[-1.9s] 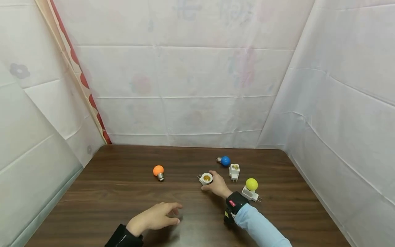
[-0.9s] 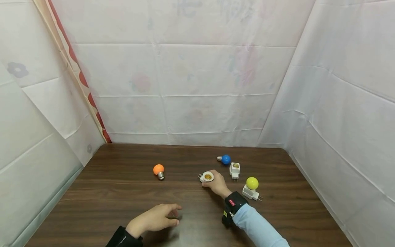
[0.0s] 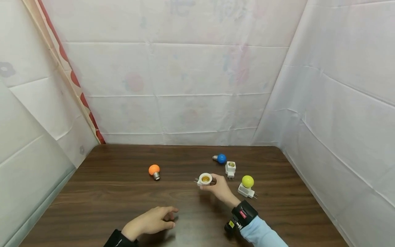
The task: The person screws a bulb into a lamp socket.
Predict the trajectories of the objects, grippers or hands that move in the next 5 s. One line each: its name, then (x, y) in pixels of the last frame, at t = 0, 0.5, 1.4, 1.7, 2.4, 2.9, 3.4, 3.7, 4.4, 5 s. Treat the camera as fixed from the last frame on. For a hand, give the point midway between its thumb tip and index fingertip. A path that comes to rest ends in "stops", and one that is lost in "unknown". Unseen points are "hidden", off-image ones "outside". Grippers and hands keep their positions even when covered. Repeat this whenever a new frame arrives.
round white lamp socket: (205, 180) (205, 186) (206, 190) (206, 191) (205, 192) (202, 192) (202, 193) (203, 193) (204, 192) (199, 192)
orange light bulb: (154, 170) (154, 170) (154, 170) (155, 170) (155, 170) (156, 170) (156, 170) (158, 169) (164, 167) (182, 167)
left hand: (171, 221) (170, 218) (153, 172) (150, 164) (150, 168) (151, 169) (151, 168) (153, 168) (160, 165) (178, 167)
right hand: (196, 183) (196, 190) (197, 195) (197, 197) (196, 197) (193, 198) (194, 198) (194, 198) (194, 197) (189, 197)

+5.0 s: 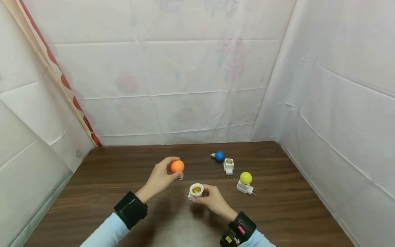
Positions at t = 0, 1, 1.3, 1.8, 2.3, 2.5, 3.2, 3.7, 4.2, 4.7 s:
orange light bulb: (178, 167) (193, 180) (195, 182) (195, 183) (195, 184) (195, 185) stops
left hand: (175, 167) (192, 183) (192, 185) (190, 183) (192, 185) (192, 186) (191, 189) (194, 185) stops

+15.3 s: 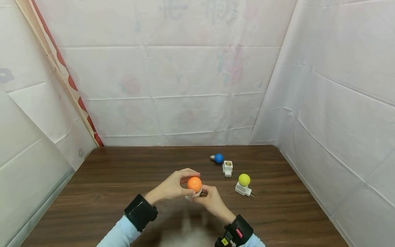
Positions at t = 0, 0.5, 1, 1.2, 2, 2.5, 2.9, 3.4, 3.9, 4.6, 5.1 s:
round white lamp socket: (196, 194) (198, 191) (198, 193) (196, 195) (200, 189) (200, 189) (197, 187) (193, 187) (196, 185) stops
orange light bulb: (194, 185) (195, 182) (195, 184) (194, 185) (198, 181) (197, 179) stops
left hand: (193, 185) (193, 183) (194, 184) (193, 186) (196, 180) (195, 179) (193, 177) (191, 179) (192, 177) (193, 175) (193, 179)
right hand: (185, 196) (185, 194) (186, 195) (185, 196) (189, 192) (189, 191) (186, 188) (184, 187) (186, 186) (186, 184) (187, 187)

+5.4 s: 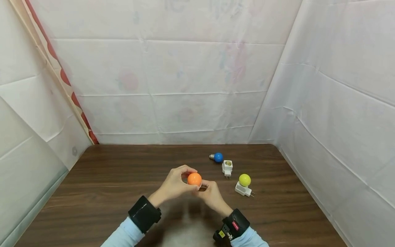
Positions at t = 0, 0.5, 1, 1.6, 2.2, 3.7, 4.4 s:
round white lamp socket: (197, 187) (196, 190) (197, 190) (199, 192) (205, 192) (234, 201) (234, 200)
orange light bulb: (194, 180) (194, 182) (195, 182) (197, 184) (205, 185) (239, 195) (239, 196)
left hand: (192, 181) (192, 184) (194, 183) (196, 185) (196, 186) (193, 196) (193, 197)
right hand: (187, 190) (185, 193) (186, 190) (189, 189) (197, 190) (230, 200) (231, 199)

